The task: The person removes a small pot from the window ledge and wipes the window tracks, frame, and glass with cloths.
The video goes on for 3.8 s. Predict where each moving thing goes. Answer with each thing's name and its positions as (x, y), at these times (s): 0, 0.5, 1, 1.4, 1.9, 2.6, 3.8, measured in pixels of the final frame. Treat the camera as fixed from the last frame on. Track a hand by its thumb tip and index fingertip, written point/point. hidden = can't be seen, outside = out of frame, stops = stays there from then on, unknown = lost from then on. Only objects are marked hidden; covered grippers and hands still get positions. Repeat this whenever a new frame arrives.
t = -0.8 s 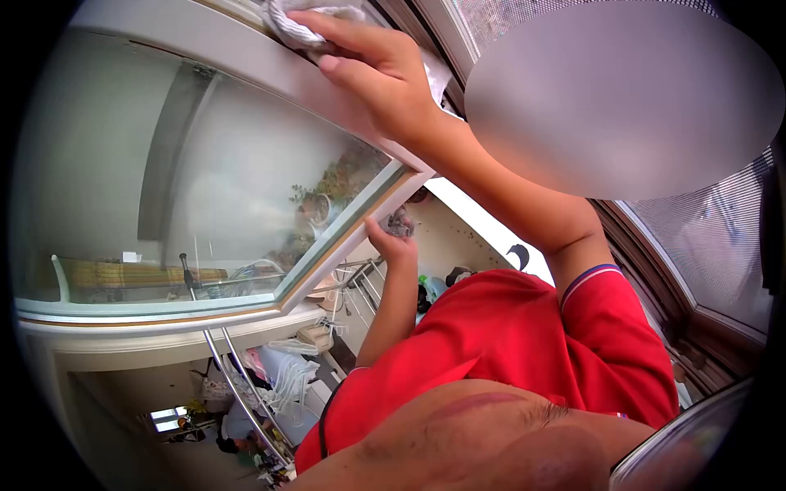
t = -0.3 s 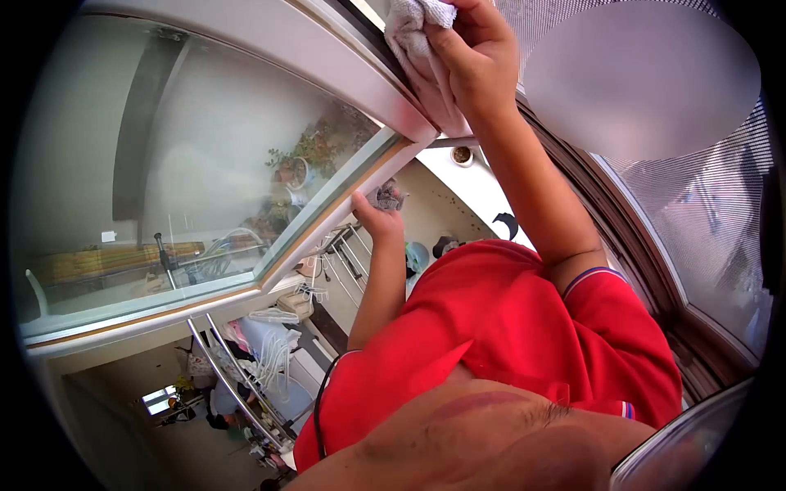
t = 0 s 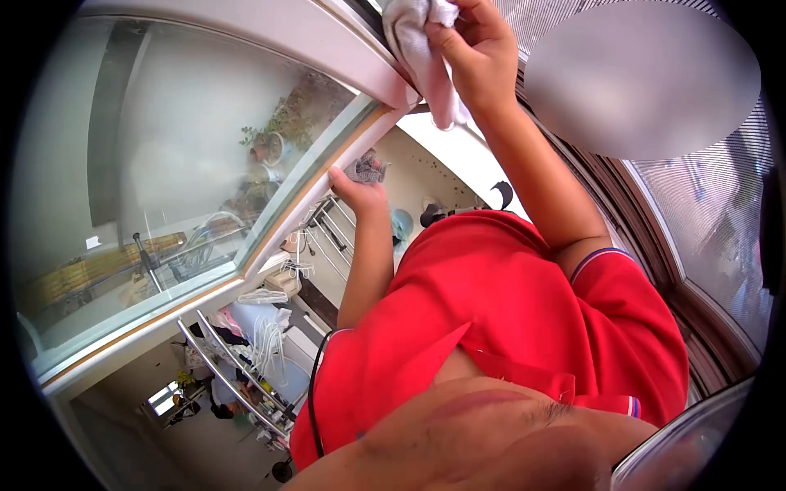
white cleaning cloth: (418, 52) (464, 78) (427, 78) (422, 73) (355, 45) (389, 61) (425, 95)
right hand: (425, 25)/outside (500, 74)/(508, 47) (435, 98)/(438, 79) (430, 87)/(427, 76) outside outside (400, 51)/(397, 27)

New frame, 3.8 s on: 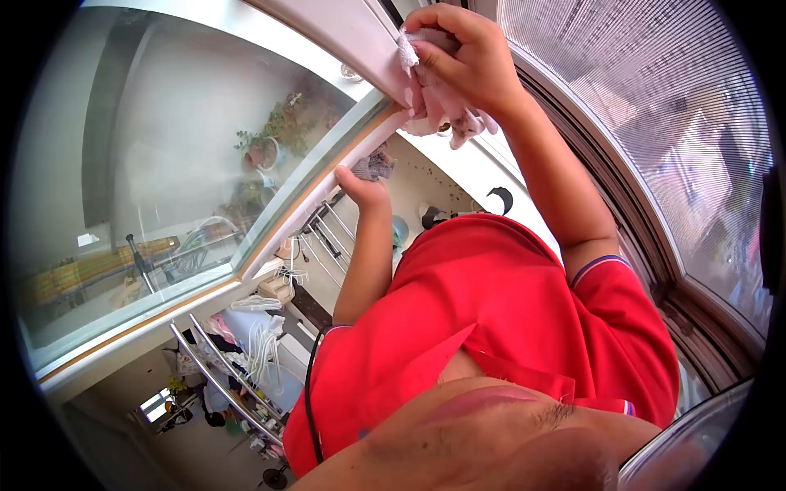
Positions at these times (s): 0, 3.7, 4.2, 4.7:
small gray cloth: (373, 166) hidden (382, 149) (386, 155)

